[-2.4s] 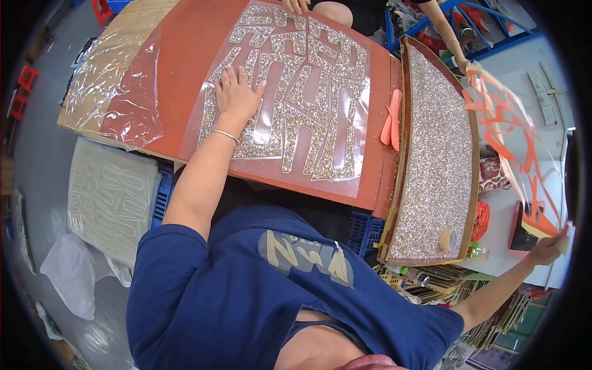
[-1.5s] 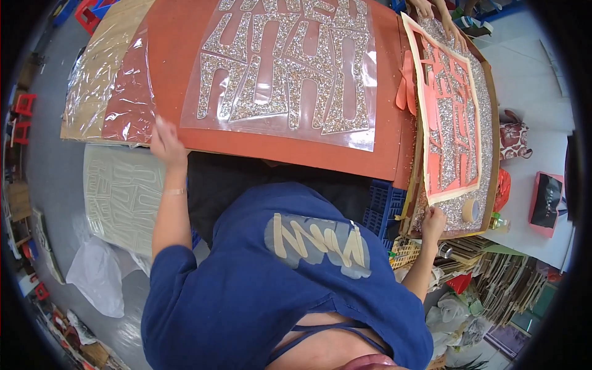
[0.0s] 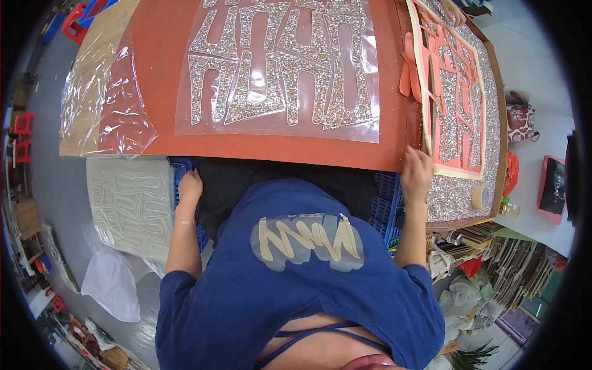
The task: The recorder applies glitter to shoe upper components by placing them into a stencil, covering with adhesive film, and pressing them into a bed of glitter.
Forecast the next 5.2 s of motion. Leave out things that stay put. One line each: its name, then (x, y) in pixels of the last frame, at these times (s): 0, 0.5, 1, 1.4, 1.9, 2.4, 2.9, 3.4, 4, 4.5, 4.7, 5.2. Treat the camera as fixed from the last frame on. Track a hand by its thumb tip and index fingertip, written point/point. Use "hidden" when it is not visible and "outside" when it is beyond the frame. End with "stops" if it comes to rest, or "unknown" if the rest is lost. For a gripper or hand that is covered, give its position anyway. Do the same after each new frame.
left hand: (199, 169)/(197, 176) (336, 155)/(334, 123) (337, 157)/(329, 120) (337, 158)/(331, 124) (334, 156)/(335, 128) (355, 153)/(346, 110) (356, 154)/(356, 114) (355, 153)/(357, 116) (340, 113)/(341, 106) (259, 49)/(257, 42) unknown
right hand: (408, 159)/(409, 148) (432, 188)/(433, 186) (346, 129)/(343, 123) (358, 123)/(354, 116) (391, 135)/(389, 124) (433, 196)/(433, 197) (366, 126)/(366, 120) (376, 123)/(372, 113) (436, 196)/(437, 193) (439, 186)/(441, 184) stops

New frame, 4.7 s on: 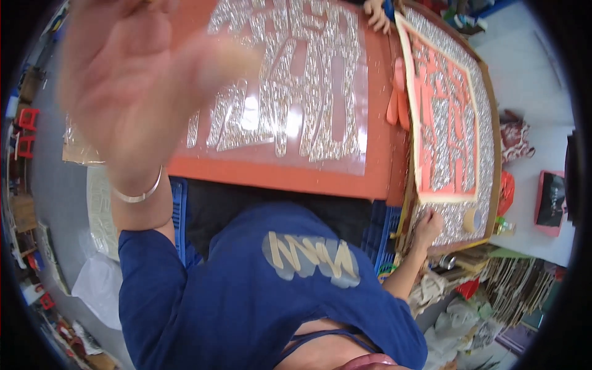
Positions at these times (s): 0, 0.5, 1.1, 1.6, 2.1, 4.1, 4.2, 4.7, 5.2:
right hand: (429, 210)/(430, 210) (425, 210)/(426, 210) (423, 201)/(424, 201) (424, 213)/(424, 209) (423, 209)/(424, 208) (304, 147)/(293, 133) (373, 163)/(371, 156) (421, 220)/(422, 216) (318, 160)/(310, 152)

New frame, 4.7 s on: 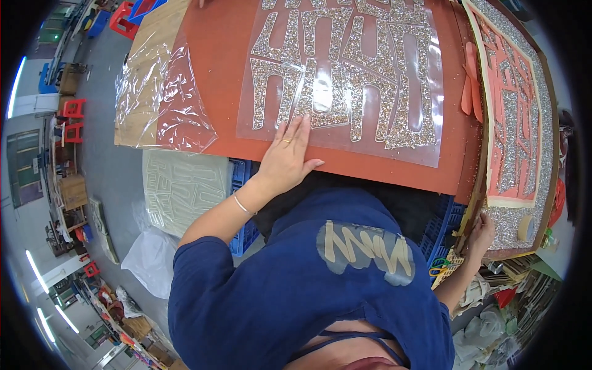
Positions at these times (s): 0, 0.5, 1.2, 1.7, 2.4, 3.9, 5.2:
left hand: (320, 164)/(306, 121) (308, 144)/(296, 110) (330, 163)/(323, 121) (327, 170)/(327, 123) (322, 137)/(313, 108) (352, 164)/(353, 131) (270, 134)/(256, 117)
right hand: (482, 219)/(483, 214) (393, 148)/(386, 139) (366, 137)/(358, 121) (479, 227)/(482, 222) (399, 150)/(399, 145) (481, 220)/(484, 214) (302, 123)/(295, 117)

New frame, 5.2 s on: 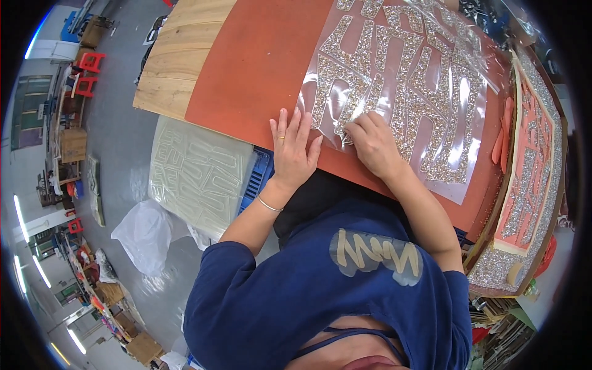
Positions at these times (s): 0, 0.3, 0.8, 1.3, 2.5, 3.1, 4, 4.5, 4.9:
clear plastic film: (458, 42) (458, 42) (458, 42) (458, 42) hidden (478, 32) (422, 96) (437, 99) (456, 100)
left hand: (319, 139)/(310, 118) (304, 138)/(294, 120) (373, 175)/(374, 136) outside outside outside/(369, 1) (326, 119)/(321, 130) (318, 67)/(321, 63) (339, 120)/(363, 117)
right hand: (355, 137)/(350, 129) (486, 185)/(489, 179) (510, 243)/(512, 242) (481, 57)/(500, 65) (504, 39)/(505, 35) (489, 135)/(481, 127) (457, 214)/(448, 205) (467, 213)/(458, 205) (491, 213)/(486, 202)

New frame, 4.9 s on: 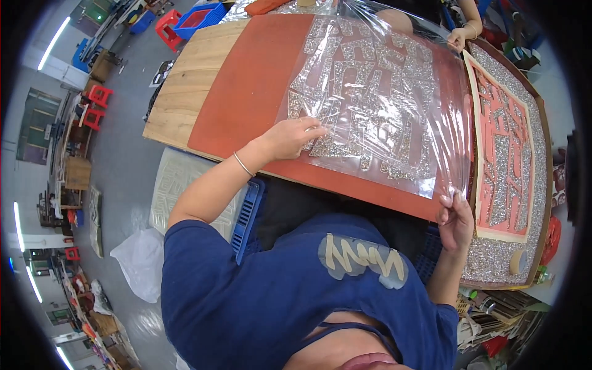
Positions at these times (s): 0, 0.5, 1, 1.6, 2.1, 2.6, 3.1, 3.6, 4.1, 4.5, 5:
clear plastic film: (387, 97) (383, 89) (382, 94) (381, 100) (382, 104) (379, 108) (380, 105) (375, 108) (371, 101) (365, 110) (366, 110)
left hand: (307, 138)/(325, 133) (295, 105)/(302, 97) (293, 116)/(300, 111) (294, 124)/(302, 117) (296, 135)/(302, 130) (286, 136)/(289, 133) (288, 130)/(299, 127) (278, 133)/(287, 130) (276, 128)/(286, 124) (270, 138)/(278, 135) (271, 145)/(277, 141)
right hand: (460, 195)/(452, 187) (457, 183)/(449, 182) (450, 188)/(442, 187) (452, 194)/(444, 193) (455, 203)/(447, 204) (455, 207)/(448, 208) (457, 199)/(451, 201) (447, 198)/(441, 199) (453, 179)/(448, 176) (446, 188)/(458, 173) (437, 189)/(439, 178)

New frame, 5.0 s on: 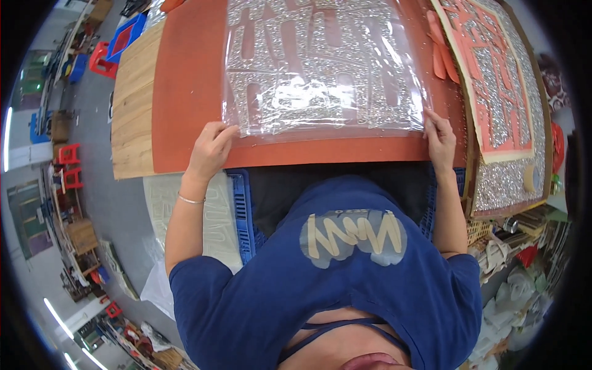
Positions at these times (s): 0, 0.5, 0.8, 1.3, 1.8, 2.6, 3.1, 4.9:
left hand: (229, 138)/(233, 132) (229, 145)/(231, 144) (236, 145)/(237, 142) (244, 164)/(243, 160) (241, 168)/(242, 162) (276, 43)/(258, 33) (280, 150)/(264, 130) (164, 228)/(169, 229)
right hand: (427, 122)/(426, 110) (420, 126)/(418, 115) (421, 126)/(420, 116) (430, 135)/(431, 126) (314, 108)/(328, 74) (317, 41)/(325, 18) (386, 66)/(396, 47) (370, 141)/(365, 133)

